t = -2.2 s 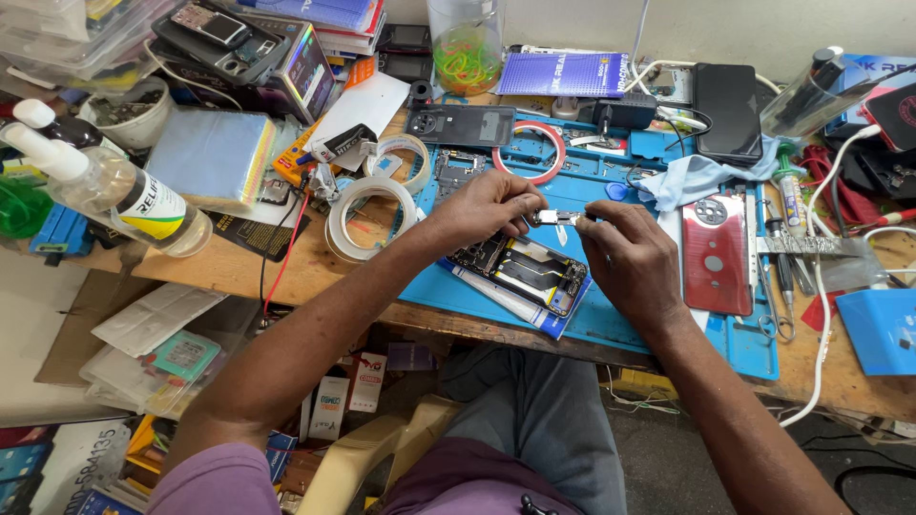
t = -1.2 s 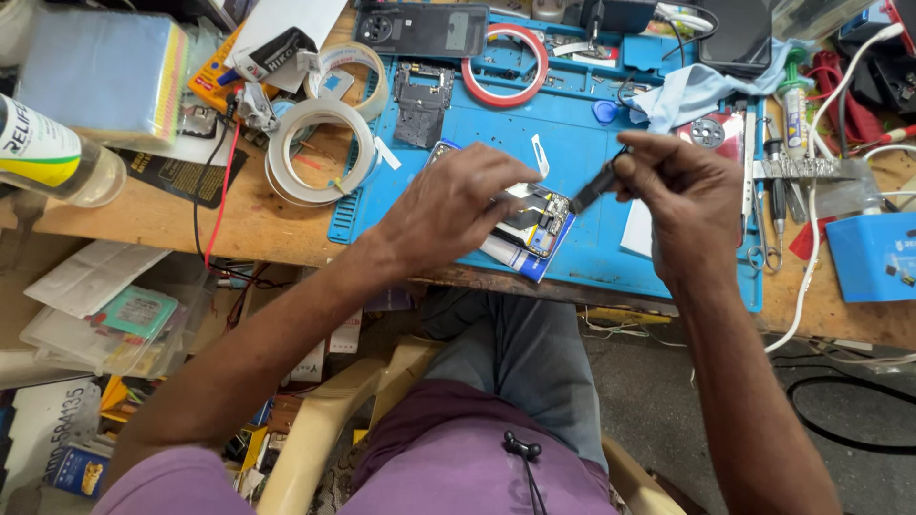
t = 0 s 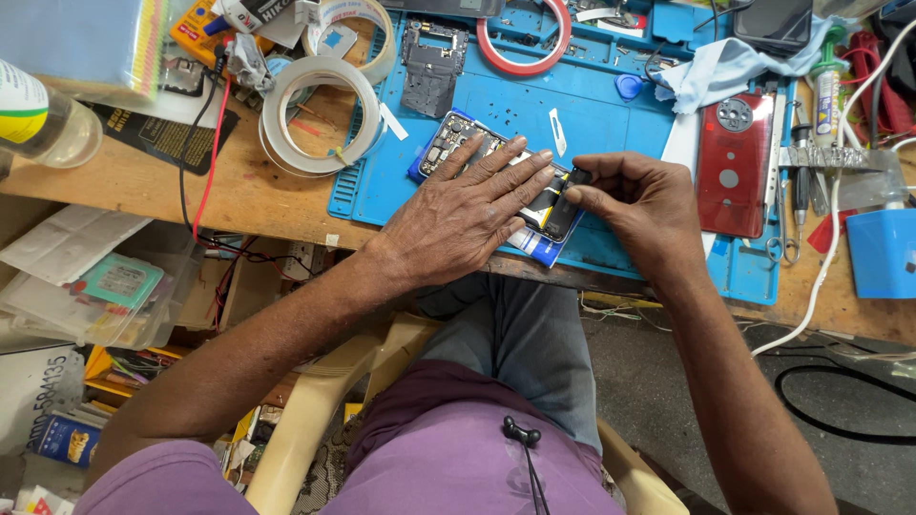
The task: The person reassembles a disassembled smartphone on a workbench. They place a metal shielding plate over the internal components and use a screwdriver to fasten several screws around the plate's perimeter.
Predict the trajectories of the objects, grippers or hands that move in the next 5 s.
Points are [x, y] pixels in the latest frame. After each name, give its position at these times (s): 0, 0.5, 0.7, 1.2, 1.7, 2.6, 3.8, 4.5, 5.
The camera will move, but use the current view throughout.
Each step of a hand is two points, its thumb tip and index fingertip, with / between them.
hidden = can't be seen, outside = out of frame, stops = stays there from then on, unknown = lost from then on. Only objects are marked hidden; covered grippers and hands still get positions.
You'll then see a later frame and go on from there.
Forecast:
small black shielding plate: [564, 212] [563, 211] [563, 212] [565, 213] [566, 210] [549, 245] [567, 215] stops
left hand: [524, 228]/[549, 168] [523, 228]/[550, 167] [516, 224]/[551, 189] [511, 259]/[547, 228] [506, 262]/[543, 229] [508, 233]/[541, 213] [524, 235]/[549, 195] [524, 236]/[546, 199] [510, 260]/[544, 231]
right hand: [574, 192]/[578, 165] [578, 187]/[581, 164] [577, 189]/[581, 167] [575, 191]/[580, 170] [566, 202]/[577, 170] [588, 277]/[587, 271] [590, 185]/[590, 172] [585, 183]/[582, 168] [586, 180]/[583, 168]

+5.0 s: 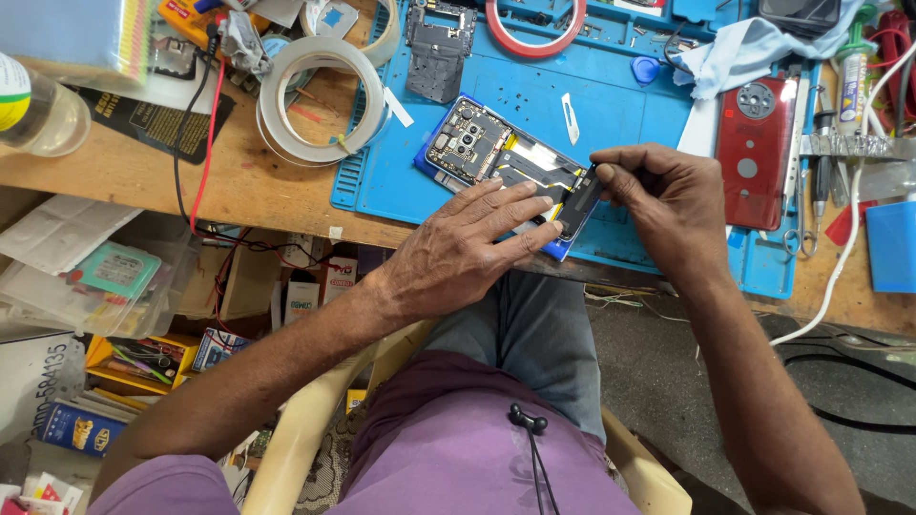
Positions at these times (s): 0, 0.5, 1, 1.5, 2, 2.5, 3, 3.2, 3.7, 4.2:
small black shielding plate: [578, 206] [576, 208] [575, 207] [572, 206] [577, 204] [580, 204] [586, 195] [642, 198] [585, 318] [584, 314]
opened smartphone with exposed internals: [512, 167] [512, 167] [512, 167] [512, 167] [512, 167] [517, 174] [516, 168] [558, 184] [543, 364] [541, 364]
left hand: [520, 253]/[556, 224] [520, 261]/[553, 229] [518, 263]/[551, 228] [519, 263]/[556, 228] [531, 265]/[568, 206] [526, 231]/[573, 148] [515, 215]/[571, 136] [563, 245]/[616, 135] [568, 298]/[571, 303] [565, 297]/[565, 296]
right hand: [599, 170]/[596, 157] [596, 173]/[594, 159] [577, 199]/[586, 164] [577, 210]/[592, 171] [585, 240]/[582, 211] [610, 236]/[619, 195] [599, 232]/[630, 182] [640, 235]/[629, 199] [606, 335]/[597, 302] [595, 332]/[587, 310]

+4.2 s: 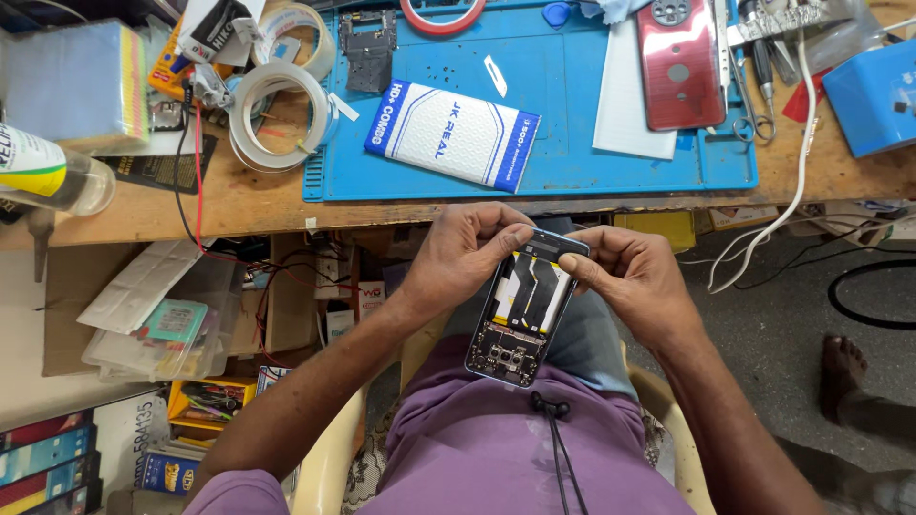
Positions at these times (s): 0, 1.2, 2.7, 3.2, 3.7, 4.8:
small black shielding plate: [551, 249] [512, 130] stops
opened smartphone with exposed internals: [525, 308] [461, 128] [440, 135] stops
black and silver precision screwdriver: [759, 46] hidden [524, 22] [600, 73] [575, 73] [578, 75]
left hand: [525, 234]/[531, 237] [504, 91]/[508, 78] [423, 184]/[403, 108] [476, 185]/[488, 137] stops
right hand: [568, 264]/[560, 248] [779, 82]/[788, 68] [510, 46]/[527, 12] [577, 86]/[655, 17] [561, 84]/[633, 8] [564, 84]/[636, 12]

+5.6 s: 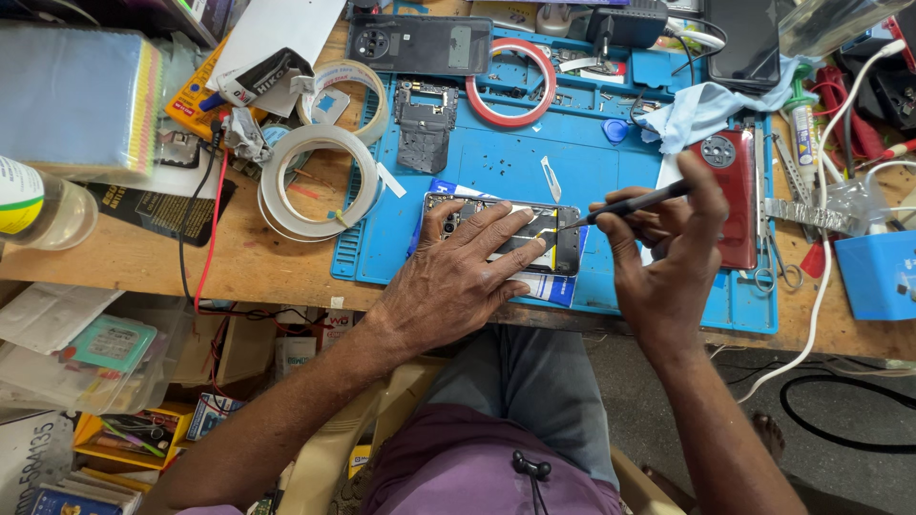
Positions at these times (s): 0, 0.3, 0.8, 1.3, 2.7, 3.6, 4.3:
black and silver precision screwdriver: [630, 205] [603, 200] [602, 193] [602, 193] [585, 146] [665, 230] [642, 248]
left hand: [523, 293]/[541, 244] [531, 288]/[544, 240] [540, 276]/[551, 214] [538, 273]/[552, 215] [471, 228]/[474, 202] [527, 274]/[537, 222] [528, 277]/[536, 224]
right hand: [605, 215]/[680, 165] [576, 205]/[612, 148] [582, 195]/[603, 138] [588, 190]/[605, 130] [563, 148]/[629, 85] [655, 220]/[726, 187] [632, 243]/[692, 208]

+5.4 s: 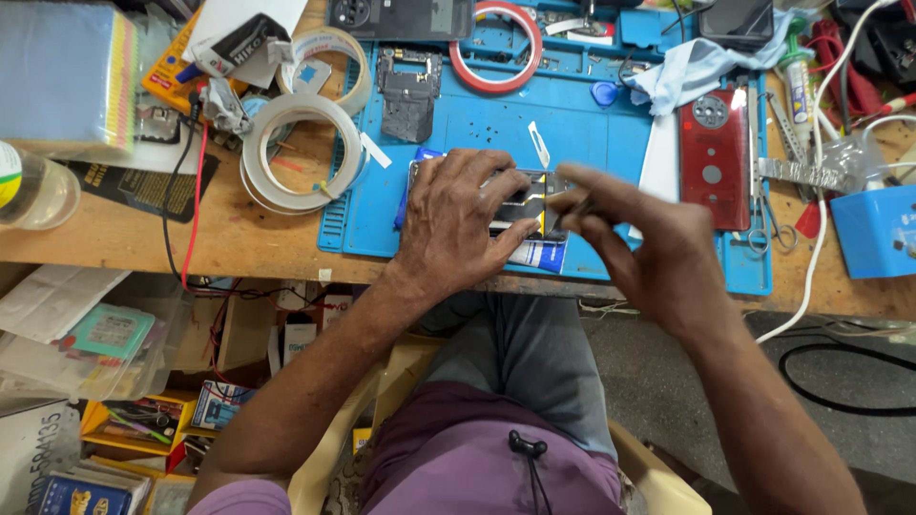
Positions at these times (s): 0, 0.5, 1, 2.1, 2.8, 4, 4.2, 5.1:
black and silver precision screwdriver: [575, 207] [598, 212] [587, 211] [536, 71] [649, 129] [657, 187] [656, 188] [598, 164]
left hand: [530, 225]/[520, 183] [543, 229]/[527, 180] [540, 227]/[521, 187] [421, 180]/[412, 150] [466, 212]/[458, 167] [522, 243]/[519, 190] [522, 243]/[519, 189] [525, 242]/[530, 185]
right hand: [567, 231]/[563, 172] [574, 208]/[606, 160] [571, 224]/[593, 159] [524, 80]/outside [632, 139]/[731, 73] [641, 193]/[714, 157] [642, 193]/[714, 158] [582, 179]/[597, 114]

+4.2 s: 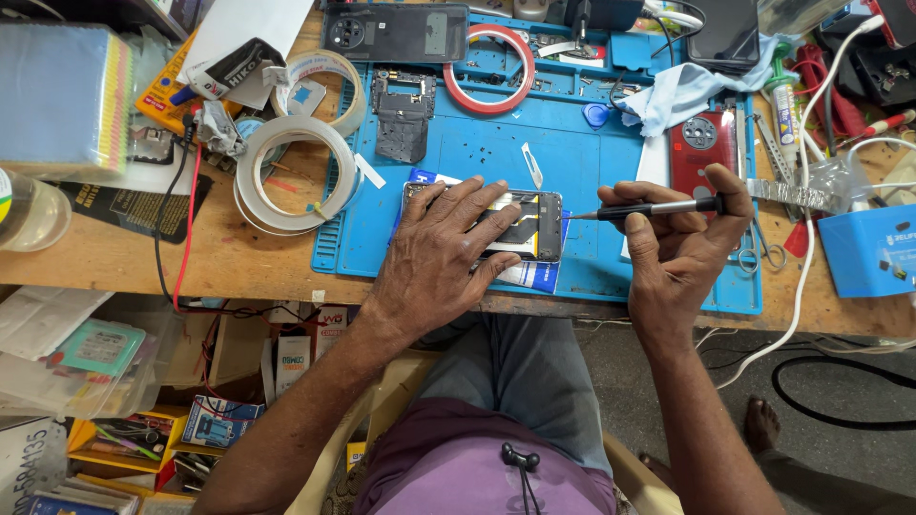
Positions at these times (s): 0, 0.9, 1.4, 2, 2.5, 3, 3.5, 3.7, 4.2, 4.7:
black and silver precision screwdriver: [647, 210] [590, 189] [592, 184] [590, 184] [603, 110] [579, 101] [646, 198] stops
left hand: [516, 263]/[513, 210] [519, 262]/[523, 206] [533, 279]/[541, 212] [537, 278]/[542, 211] [536, 281]/[540, 210] [517, 254]/[516, 198] [517, 261]/[522, 212] stops
right hand: [634, 215]/[703, 181] [574, 202]/[588, 142] [580, 193]/[596, 130] [568, 203]/[582, 133] [585, 113]/[639, 49] [565, 100]/[612, 38] [633, 189]/[694, 150] [628, 192]/[688, 145] stops

